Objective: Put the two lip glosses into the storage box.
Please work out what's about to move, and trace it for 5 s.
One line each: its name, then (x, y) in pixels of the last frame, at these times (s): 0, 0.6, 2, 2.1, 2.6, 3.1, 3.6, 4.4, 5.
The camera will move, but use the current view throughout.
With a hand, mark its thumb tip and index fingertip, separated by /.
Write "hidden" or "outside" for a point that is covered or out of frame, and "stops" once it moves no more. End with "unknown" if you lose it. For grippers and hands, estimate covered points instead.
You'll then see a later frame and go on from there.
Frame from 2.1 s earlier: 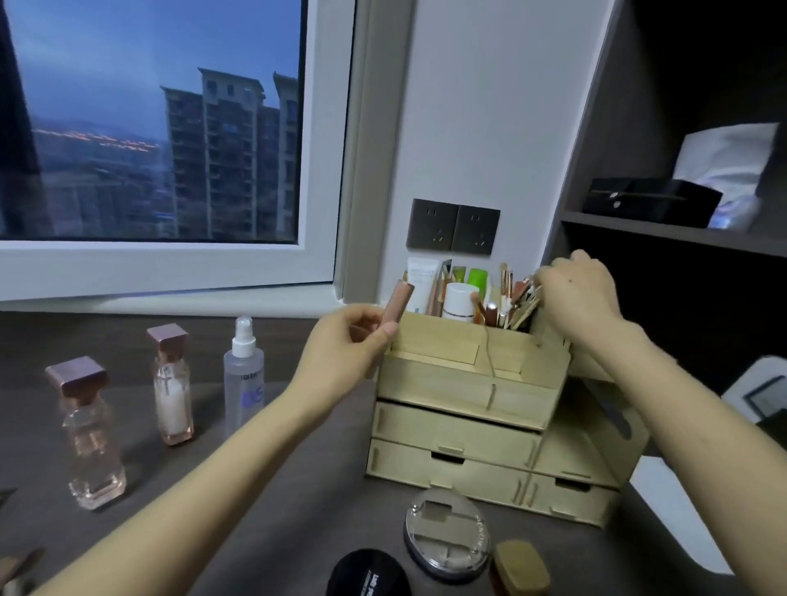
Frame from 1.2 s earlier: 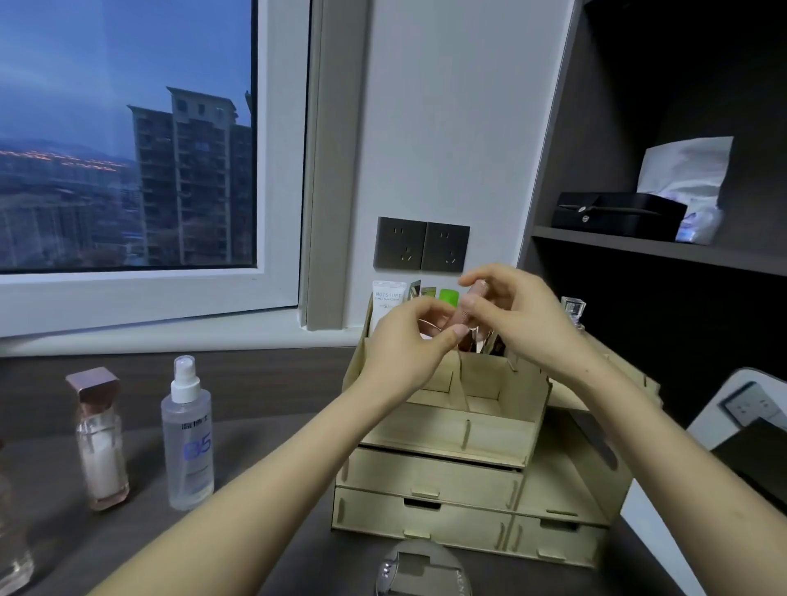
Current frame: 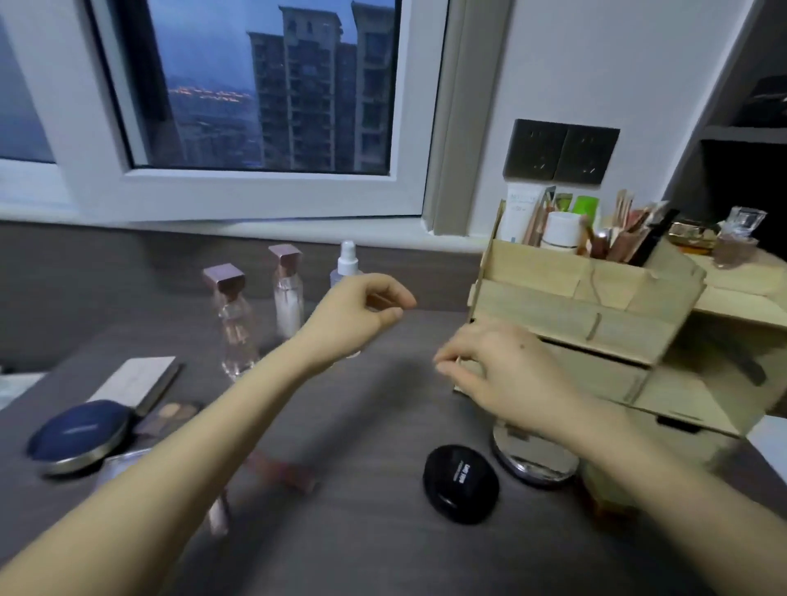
coral lip gloss tube: (282, 473) (252, 449) (632, 189) (628, 199) (635, 199) stops
slim pale lip gloss with beige cap: (218, 510) (205, 508) (541, 205) (543, 206) (556, 193) (640, 184) (618, 220) (622, 218) (661, 185)
left hand: (400, 309)/(416, 306) (219, 452)/(201, 452) (545, 214)/(538, 210) (547, 215)/(539, 212) (564, 192)/(561, 195) (553, 196)/(561, 191) (503, 212)/(517, 206) (499, 216)/(510, 216) (618, 206)/(601, 212)
right hand: (434, 359)/(427, 362) (269, 454)/(287, 439) (623, 198)/(627, 188) (628, 206)/(625, 203) (606, 132)/(596, 150) (651, 151)/(662, 131) (622, 183)/(642, 174) (643, 165)/(641, 175) (701, 118)/(696, 110)

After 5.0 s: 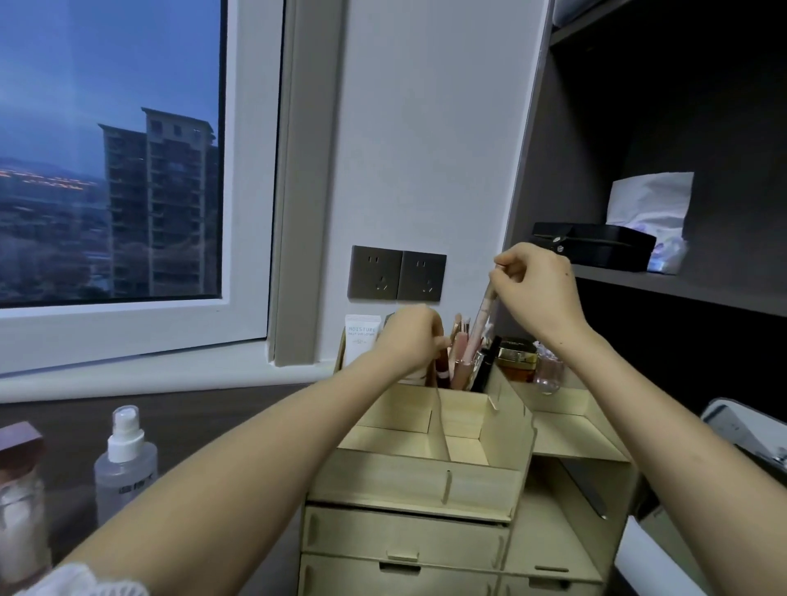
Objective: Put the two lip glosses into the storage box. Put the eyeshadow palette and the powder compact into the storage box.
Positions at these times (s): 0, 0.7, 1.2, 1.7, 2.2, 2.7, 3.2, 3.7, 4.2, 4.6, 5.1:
slim pale lip gloss with beige cap: (481, 320) (459, 350) (449, 365) (442, 393) hidden hidden hidden hidden hidden hidden hidden
clear square eyeshadow palette: hidden hidden hidden outside outside outside outside outside outside outside (656, 474)
pale pink rectangular palette: hidden hidden hidden outside outside outside outside outside outside outside (542, 408)
left hand: (452, 335)/(439, 338) (444, 329)/(440, 336) (419, 334)/(418, 331) (194, 508)/(211, 489) outside outside outside outside outside outside (547, 432)/(527, 381)
right hand: (499, 262)/(494, 254) (471, 307)/(470, 309) (468, 323)/(453, 322) outside outside outside outside outside outside outside (669, 483)/(650, 468)

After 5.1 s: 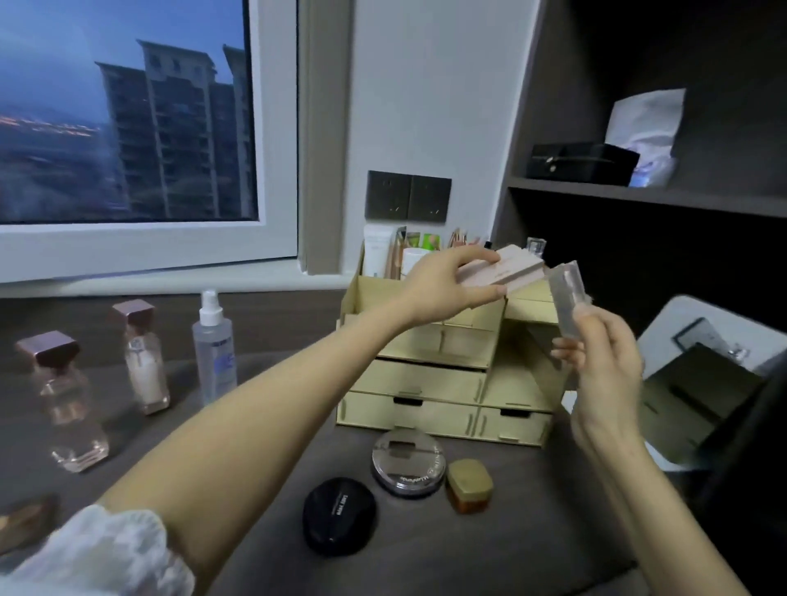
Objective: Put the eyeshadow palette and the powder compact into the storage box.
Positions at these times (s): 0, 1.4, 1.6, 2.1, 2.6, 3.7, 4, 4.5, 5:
clear square eyeshadow palette: (569, 301) (535, 295) (529, 295) (532, 297) stops
round navy compact with gold rim: (139, 554) (139, 554) (139, 554) (139, 554) (139, 554) (362, 392) (531, 278) (585, 266) (586, 273)
pale pink rectangular palette: (502, 269) (536, 313) stops
small brown eyeshadow quad: (25, 525) hidden hidden hidden hidden (271, 352) (456, 274) (541, 285) (532, 287)
left hand: (506, 288)/(499, 260) (419, 273)/(451, 262) (413, 274)/(446, 266) (380, 289)/(412, 286) (162, 501)/(171, 472) (288, 366)/(285, 335) (463, 285)/(458, 271) (547, 288)/(541, 280) (529, 276)/(532, 270)
right hand: (578, 308)/(570, 303) (540, 298)/(521, 286) (531, 303)/(519, 288) (504, 291)/(503, 285) (228, 562)/(229, 481) (325, 422)/(333, 357) (506, 285)/(519, 241) (566, 261)/(584, 234) (567, 272)/(584, 236)

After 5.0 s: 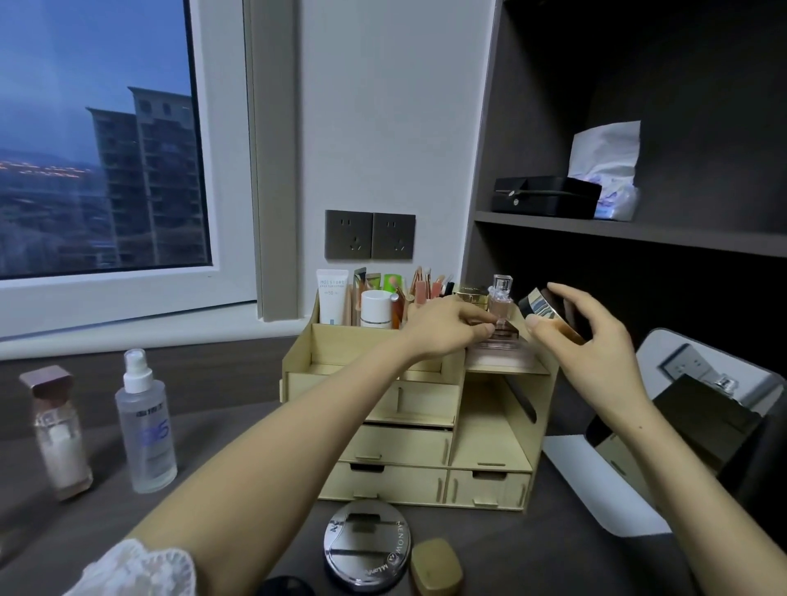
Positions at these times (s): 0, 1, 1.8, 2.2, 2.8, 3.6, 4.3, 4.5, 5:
round navy compact with gold rim: (551, 317) (489, 460) (531, 473) (570, 443) (542, 452) (481, 433) stops
round silver compact: (366, 544) (366, 544) (403, 490) (504, 478) (489, 444) (481, 453) stops
round black compact: (284, 587) (284, 587) (284, 587) (284, 587) (284, 587) (284, 587) (364, 536) (492, 452) (482, 408)
left hand: (492, 320)/(496, 312) (320, 469)/(329, 475) (431, 525)/(415, 459) (515, 539)/(490, 477) (490, 475)/(468, 479) (321, 502)/(314, 507) (352, 544)/(354, 489) (335, 490)/(342, 481) (307, 494)/(313, 504)
right hand: (529, 318)/(546, 277) (462, 476)/(479, 430) (500, 481)/(521, 444) (546, 434)/(563, 406) (510, 461)/(527, 420) (430, 494)/(428, 480) (372, 551)/(365, 507) (500, 473)/(501, 433) (511, 452)/(483, 392)

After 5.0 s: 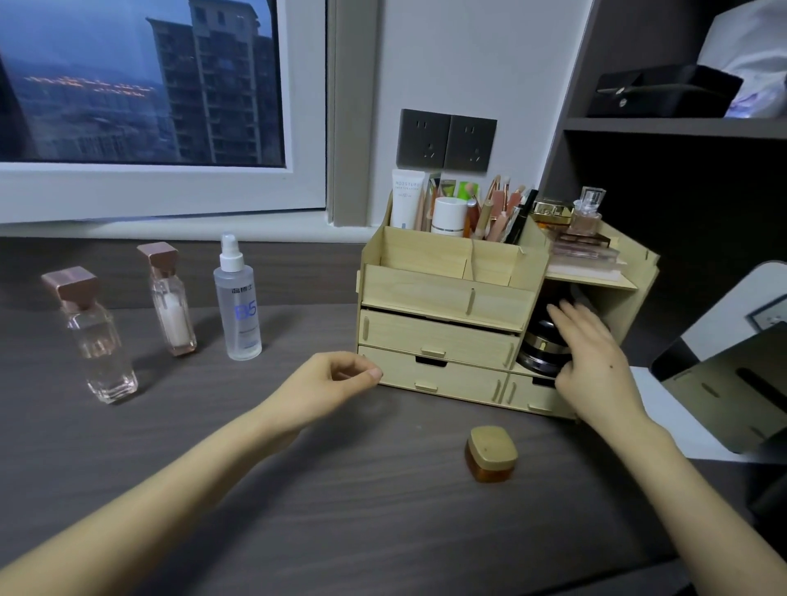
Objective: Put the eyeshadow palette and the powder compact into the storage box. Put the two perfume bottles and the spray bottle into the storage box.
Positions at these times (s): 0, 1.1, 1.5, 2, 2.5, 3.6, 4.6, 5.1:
amber jar with gold lid: (491, 452) (599, 184) (591, 206) (594, 223) hidden hidden hidden (582, 225)
clear pink perfume bottle: (93, 337) (93, 337) (93, 337) (93, 337) (93, 337) (71, 337) (133, 244) (229, 209)
milky white perfume bottle: (170, 300) (170, 300) (170, 300) (170, 300) (170, 300) (164, 298) (409, 122) (406, 210)
left hand: (381, 370)/(385, 379) (403, 227)/(410, 226) (403, 238)/(411, 237) (399, 244)/(407, 244) (353, 259)/(360, 254) (126, 335)/(73, 323) (203, 260)/(160, 226) (285, 224)/(244, 193)
right hand: (576, 364)/(554, 305) (572, 197)/(582, 146) (576, 230)/(569, 193) (594, 223)/(575, 223) (406, 222)/(386, 225) (152, 293)/(184, 280) (386, 119)/(419, 123) (395, 211)/(411, 221)

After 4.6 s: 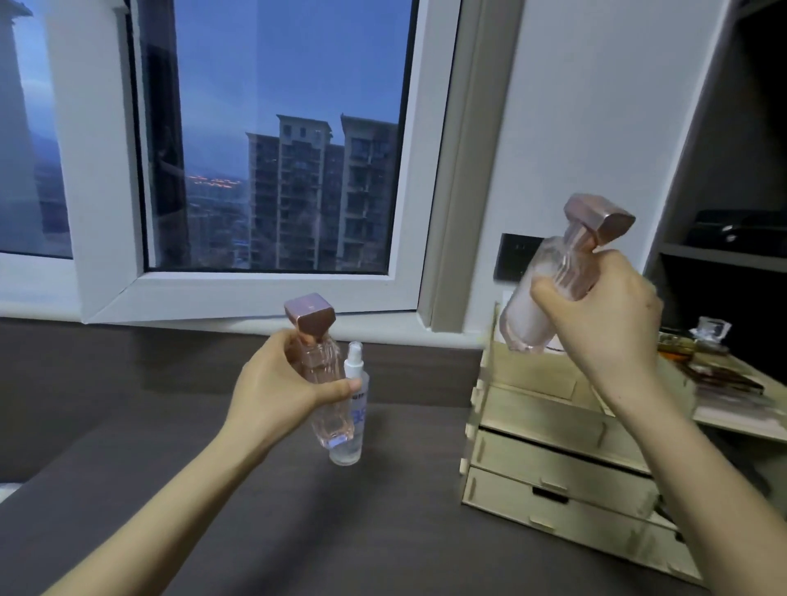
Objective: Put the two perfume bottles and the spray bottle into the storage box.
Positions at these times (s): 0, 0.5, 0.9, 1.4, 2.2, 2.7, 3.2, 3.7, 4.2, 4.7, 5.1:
clear pink perfume bottle: (321, 371) (398, 341) (413, 341) (467, 317) (544, 335) (535, 344) (543, 341) (555, 335) stops
milky white perfume bottle: (559, 273) (522, 331) (509, 334) (526, 327) (514, 337) (517, 337) (529, 332) stops
frosted B5 spray bottle: (350, 408) (350, 408) (350, 408) (350, 408) (350, 408) (350, 408) (350, 408) (352, 405) (494, 339) (587, 340) (524, 339)
left hand: (364, 383)/(325, 346) (435, 353)/(393, 318) (447, 353)/(409, 321) (505, 330)/(465, 297) (545, 290)/(526, 280) (536, 294)/(523, 280) (486, 285)/(476, 273) (377, 400)/(352, 379) (539, 330)/(495, 310) (524, 311)/(526, 304) (477, 344)/(494, 338)
right hand: (542, 272)/(568, 274) (512, 332)/(526, 342) (492, 325)/(525, 328) (489, 347)/(505, 311) (522, 346)/(548, 353) (515, 365)/(544, 356) (528, 343)/(557, 333) (450, 392)/(451, 376) (464, 364)/(488, 351) (557, 358)/(581, 355) (499, 364)/(522, 361)

